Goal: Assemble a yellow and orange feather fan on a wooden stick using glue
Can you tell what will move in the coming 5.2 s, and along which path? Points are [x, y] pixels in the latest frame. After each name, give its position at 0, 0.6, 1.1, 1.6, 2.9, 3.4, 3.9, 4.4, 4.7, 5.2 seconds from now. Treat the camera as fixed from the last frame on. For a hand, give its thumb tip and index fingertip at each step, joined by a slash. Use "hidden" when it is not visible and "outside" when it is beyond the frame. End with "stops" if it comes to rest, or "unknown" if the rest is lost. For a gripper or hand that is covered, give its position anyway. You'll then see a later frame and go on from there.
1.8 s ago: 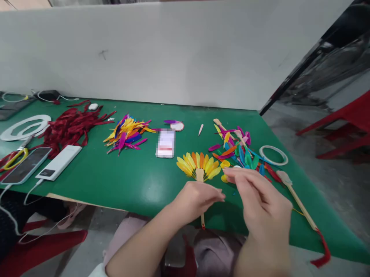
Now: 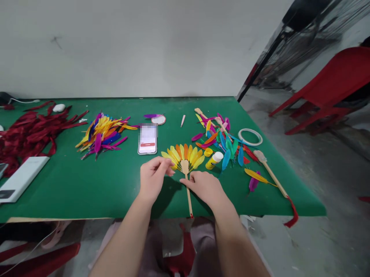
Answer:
yellow and orange feather fan: [184, 163] [184, 163] [186, 152] [204, 142] [178, 149] [184, 159] [196, 168] stops
left hand: [171, 157]/[174, 165] [177, 158]/[181, 171] [162, 157]/[174, 172] [175, 157]/[183, 166] [178, 158]/[185, 160] [188, 168]/[192, 172] [198, 177]/[199, 185] [198, 178]/[199, 186] [198, 179]/[199, 187] [200, 179]/[201, 184]
right hand: [182, 178]/[192, 187] [185, 180]/[190, 187] [187, 172]/[197, 185] [196, 164]/[195, 175] [175, 174]/[176, 184] [242, 159]/[239, 158] [234, 161]/[234, 161] [228, 164]/[228, 163] stops

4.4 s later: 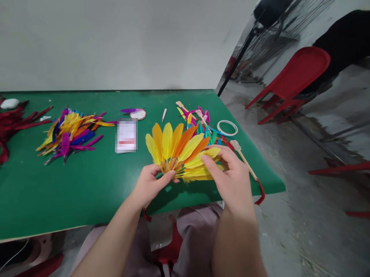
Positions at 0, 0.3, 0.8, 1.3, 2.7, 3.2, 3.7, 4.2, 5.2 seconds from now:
yellow and orange feather fan: [172, 162] [172, 162] [172, 162] [172, 159] [144, 142] [155, 153] [143, 146] [136, 140] [148, 149]
pale pink tweezers: [164, 115] [164, 115] [164, 115] [164, 115] [164, 115] [164, 115] [164, 115] [163, 113] [190, 163]
left hand: [176, 171]/[178, 179] [176, 172]/[178, 179] [177, 172]/[180, 177] [176, 169]/[179, 174] [148, 148]/[148, 152] [159, 159]/[155, 158] [146, 150]/[144, 150] [140, 142]/[141, 144] [153, 153]/[152, 156]
right hand: [203, 155]/[204, 154] [203, 154]/[203, 154] [201, 154]/[202, 153] [230, 149]/[232, 144] [204, 162]/[206, 172] [230, 141]/[228, 143] [187, 118]/[182, 116] [166, 115]/[165, 117] [193, 158]/[192, 155]

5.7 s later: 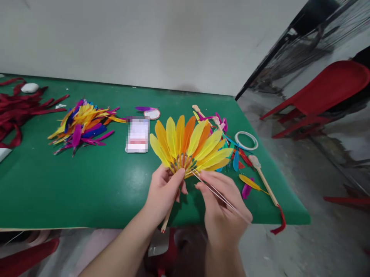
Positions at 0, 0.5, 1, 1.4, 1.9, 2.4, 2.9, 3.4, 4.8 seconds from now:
yellow and orange feather fan: [183, 158] [184, 159] [183, 159] [183, 160] [183, 160] [183, 160] [184, 160] [180, 158] [194, 178]
pale pink tweezers: [221, 197] [220, 197] [217, 198] [217, 197] [217, 197] [217, 198] [217, 198] [241, 203] [262, 183]
left hand: [187, 167]/[181, 171] [190, 170]/[183, 171] [191, 171]/[183, 171] [189, 172]/[182, 173] [190, 173]/[183, 173] [192, 172]/[184, 172] [192, 172]/[185, 172] [187, 170]/[183, 171] [200, 192]/[194, 190]
right hand: [199, 182]/[201, 177] [196, 182]/[197, 176] [195, 182]/[193, 177] [195, 182]/[194, 177] [195, 182]/[194, 178] [195, 181]/[193, 177] [196, 181]/[194, 177] [213, 182]/[210, 178] [236, 171]/[238, 178]

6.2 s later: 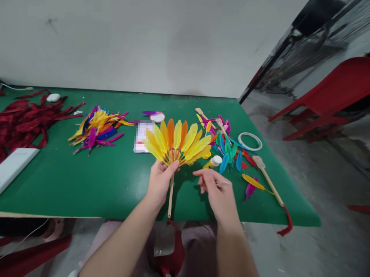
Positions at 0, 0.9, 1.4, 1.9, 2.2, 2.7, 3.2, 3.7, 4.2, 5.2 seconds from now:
yellow and orange feather fan: [175, 153] [177, 149] [181, 148] [184, 144] [179, 145] [170, 149] [170, 150] [173, 150] [171, 168] [168, 175]
pale pink tweezers: [220, 183] [195, 183] [195, 189] [196, 187] [193, 187] [191, 189] [191, 189] [193, 184] [190, 194] [227, 182]
left hand: [180, 160]/[175, 155] [165, 154]/[178, 159] [166, 161]/[169, 156] [149, 154]/[152, 158] [169, 155]/[172, 153] [170, 157]/[177, 159] [170, 158]/[175, 160] [178, 168]/[184, 179] [173, 184]/[171, 194] [171, 177]/[169, 184]
right hand: [202, 169]/[193, 175] [172, 181]/[171, 182] [177, 179]/[178, 183] [178, 177]/[173, 175] [175, 178]/[169, 176] [170, 183]/[165, 181] [170, 184]/[165, 180] [174, 179]/[168, 179] [176, 194]/[173, 190] [226, 182]/[227, 177]

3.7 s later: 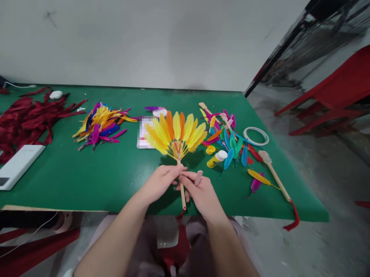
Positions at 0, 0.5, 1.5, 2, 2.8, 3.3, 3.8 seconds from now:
yellow and orange feather fan: [177, 145] [175, 163] [172, 170] [175, 167] stops
pale pink tweezers: [198, 179] [195, 188] [233, 177] [235, 180] stops
left hand: [183, 163]/[189, 174] [178, 179]/[176, 189] [176, 172]/[174, 179] [168, 157]/[171, 155] [190, 147]/[192, 142] [187, 149]/[191, 146] [186, 150]/[190, 147]
right hand: [179, 174]/[172, 174] [180, 189]/[177, 185] [232, 177]/[233, 172] [184, 178]/[182, 177] [181, 176]/[178, 174] stops

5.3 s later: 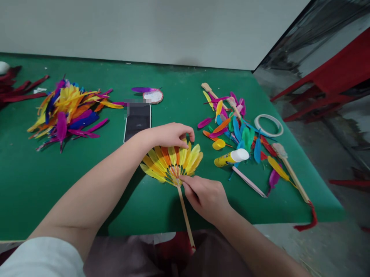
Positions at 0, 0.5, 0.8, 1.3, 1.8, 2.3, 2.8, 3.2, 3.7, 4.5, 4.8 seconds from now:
right hand: [186, 183]/[179, 178] [189, 179]/[182, 186] [189, 178]/[183, 185] [187, 180]/[180, 186] [187, 179]/[180, 185] [186, 179]/[179, 185] [185, 180]/[178, 185] [184, 180]/[178, 184] [184, 179]/[177, 183] [183, 182]/[179, 187] [184, 182]/[179, 188]

